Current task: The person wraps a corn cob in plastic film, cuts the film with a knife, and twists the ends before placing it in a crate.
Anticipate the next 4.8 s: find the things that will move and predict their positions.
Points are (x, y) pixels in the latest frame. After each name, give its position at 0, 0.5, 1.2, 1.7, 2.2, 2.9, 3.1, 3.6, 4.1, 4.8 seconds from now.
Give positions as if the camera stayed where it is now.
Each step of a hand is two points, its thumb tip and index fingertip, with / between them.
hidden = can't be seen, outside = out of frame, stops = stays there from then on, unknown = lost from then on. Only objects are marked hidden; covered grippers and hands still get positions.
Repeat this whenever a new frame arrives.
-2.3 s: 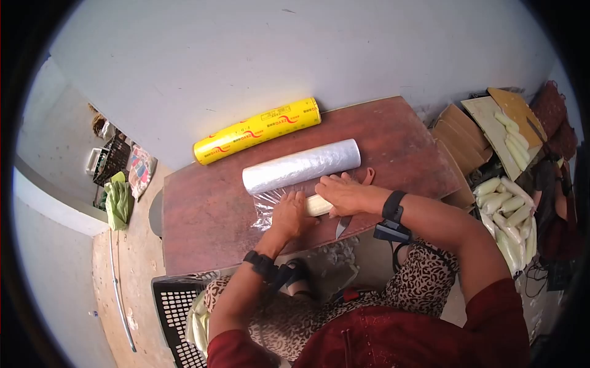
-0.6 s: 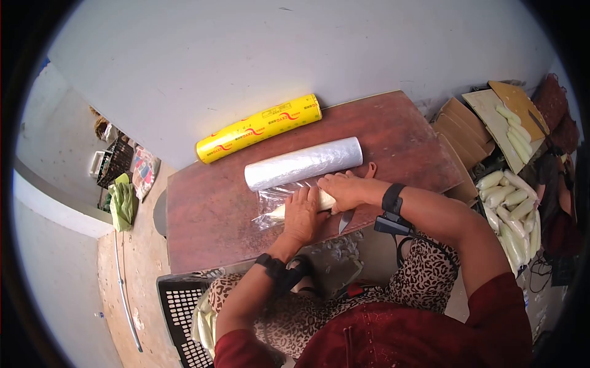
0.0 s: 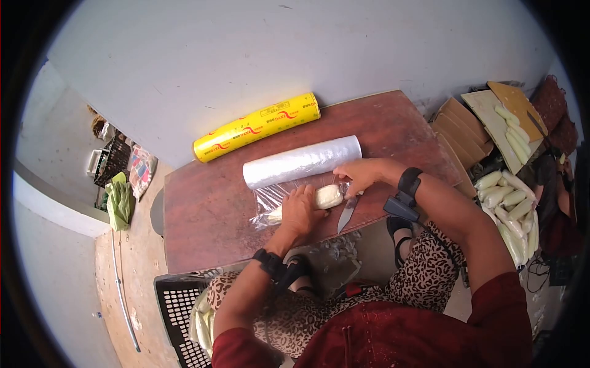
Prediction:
knife with orange handle: (356, 197) (356, 193) (378, 176) (312, 184) (303, 187) (288, 196) (288, 192) (291, 190) (285, 197) (284, 198)
left hand: (324, 213)/(314, 193) (323, 214)/(315, 191) (321, 217)/(315, 194) (320, 223)/(317, 196) (316, 225)/(312, 198) (254, 210)/(254, 212) (258, 212)/(257, 215) (256, 215)/(257, 216) stops
right hand: (351, 196)/(339, 179) (370, 189)/(363, 181) (395, 175)/(391, 172) (331, 185)/(328, 182) (320, 186)/(319, 185) (302, 196)/(306, 194) (301, 192)/(305, 190) (307, 190)/(307, 187) (298, 194)/(301, 192) (299, 196)/(300, 196)

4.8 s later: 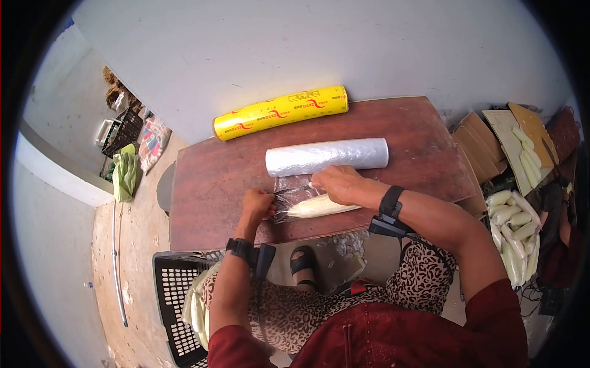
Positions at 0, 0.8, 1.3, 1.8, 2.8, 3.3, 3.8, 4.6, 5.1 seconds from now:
pale corn cob in plastic film: (326, 205) (326, 205) (326, 205) (324, 196) (333, 222) (333, 233) (333, 234) (341, 243) (325, 209)
knife with orange handle: (309, 186) (376, 170) (431, 174) (418, 176) (416, 166) stops
left hand: (271, 197)/(270, 199) (271, 196)/(269, 199) (267, 186)/(263, 184) (340, 212)/(336, 185) (346, 238)/(348, 212) (350, 245)/(349, 231) (349, 232)/(348, 230) (350, 240)/(360, 237) (314, 186)/(344, 193)
right hand: (322, 186)/(322, 186) (386, 170)/(384, 170) (440, 178)/(434, 173) (427, 178)/(423, 174) (364, 157)/(358, 139) (355, 155)/(355, 135) (355, 154)/(354, 135) (351, 148)/(352, 129) (362, 184)/(345, 164)

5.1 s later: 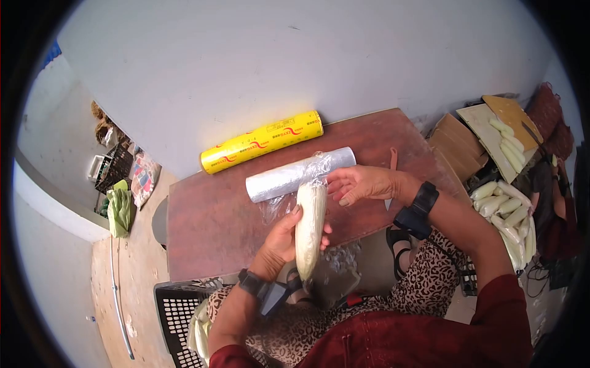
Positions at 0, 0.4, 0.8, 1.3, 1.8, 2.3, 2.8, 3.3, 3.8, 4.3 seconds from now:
pale corn cob in plastic film: (310, 227) (325, 223) (329, 210) (326, 184) (341, 203) (336, 212) (338, 218) (338, 221) (342, 223) (342, 225)
left hand: (296, 207)/(325, 210) (309, 194)/(344, 206) (317, 186)/(350, 194) (348, 197)/(318, 166) (358, 215)/(341, 176) (354, 221)/(339, 182) (354, 226)/(338, 182) (351, 227)/(331, 178) (354, 229)/(339, 178) (354, 232)/(338, 180)
right hand: (341, 200)/(324, 184) (341, 181)/(322, 185) (342, 167)/(328, 175) (328, 166)/(318, 160) (346, 138)/(340, 144) (364, 133)/(359, 135) (361, 163)/(347, 154) (360, 152)/(354, 139) (361, 162)/(352, 152) (366, 151)/(359, 147)

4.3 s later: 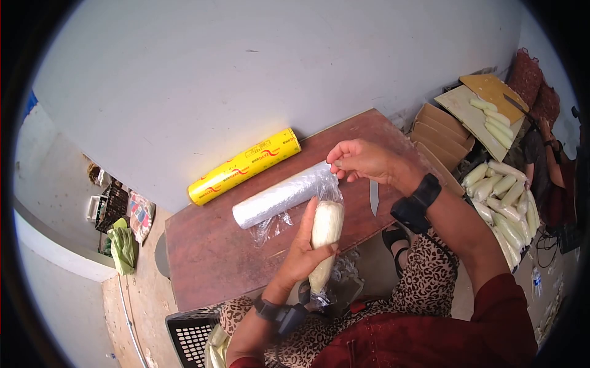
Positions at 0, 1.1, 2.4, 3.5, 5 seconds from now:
pale corn cob in plastic film: (325, 241) (328, 241) (324, 239) (316, 219) (320, 235)
left hand: (335, 248)/(313, 199) (339, 248)/(317, 197) (333, 246)/(314, 198) (324, 235)/(311, 211) (319, 226)/(322, 210)
right hand: (336, 166)/(330, 162) (334, 184)/(324, 170) (330, 183)/(337, 185) (327, 165)/(334, 180) (329, 190)/(326, 188)

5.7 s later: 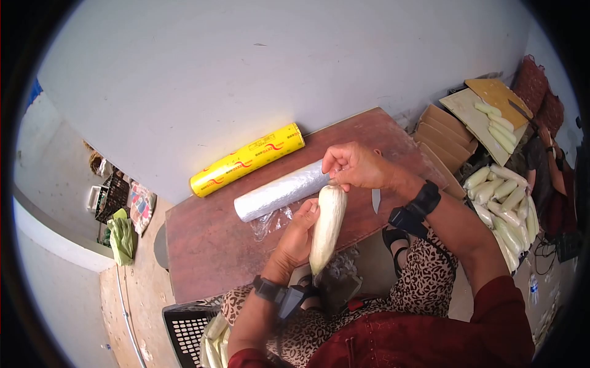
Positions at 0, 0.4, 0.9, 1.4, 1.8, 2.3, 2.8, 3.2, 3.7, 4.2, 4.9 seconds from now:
pale corn cob in plastic film: (327, 226) (329, 224) (326, 227) (316, 219) (306, 207) (306, 204) (314, 234) (308, 232) (311, 225) (314, 235) (319, 236)
left hand: (316, 205)/(328, 200) (345, 224)/(335, 199) (320, 206)/(333, 194) (330, 205)/(321, 193) (327, 210)/(303, 187) (321, 203)/(305, 187) (308, 201)/(318, 189) (304, 201)/(308, 189) (319, 207)/(318, 190) (329, 216)/(315, 192) (320, 213)/(322, 196)
right hand: (330, 181)/(326, 174) (328, 184)/(325, 177) (328, 181)/(321, 174) (326, 172)/(325, 166) (319, 163)/(335, 192) (324, 183)/(327, 186) (327, 179)/(324, 178) (326, 179)/(331, 173) (320, 180)/(327, 182) (329, 186)/(323, 183) (333, 186)/(337, 185)

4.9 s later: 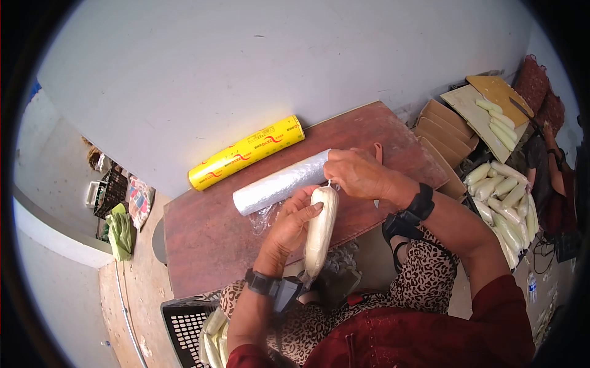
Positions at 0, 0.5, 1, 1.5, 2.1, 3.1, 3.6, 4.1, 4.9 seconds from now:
pale corn cob in plastic film: (320, 230) (320, 235) (317, 238) (310, 237) (309, 236) (321, 232) (317, 231) stops
left hand: (321, 206)/(323, 189) (328, 209)/(324, 193) (314, 196)/(327, 195) (312, 196)/(325, 200) (316, 198)/(325, 203) (332, 213)/(320, 198) (313, 203)/(321, 192) (302, 190)/(326, 200) (306, 191)/(318, 182)
right hand: (334, 178)/(338, 177) (325, 182)/(333, 182) (319, 191)/(329, 188) (317, 193)/(328, 188) (305, 180)/(329, 195) (323, 185)/(317, 174) (323, 188)/(315, 174) (319, 198)/(315, 184) (316, 189)/(318, 177)

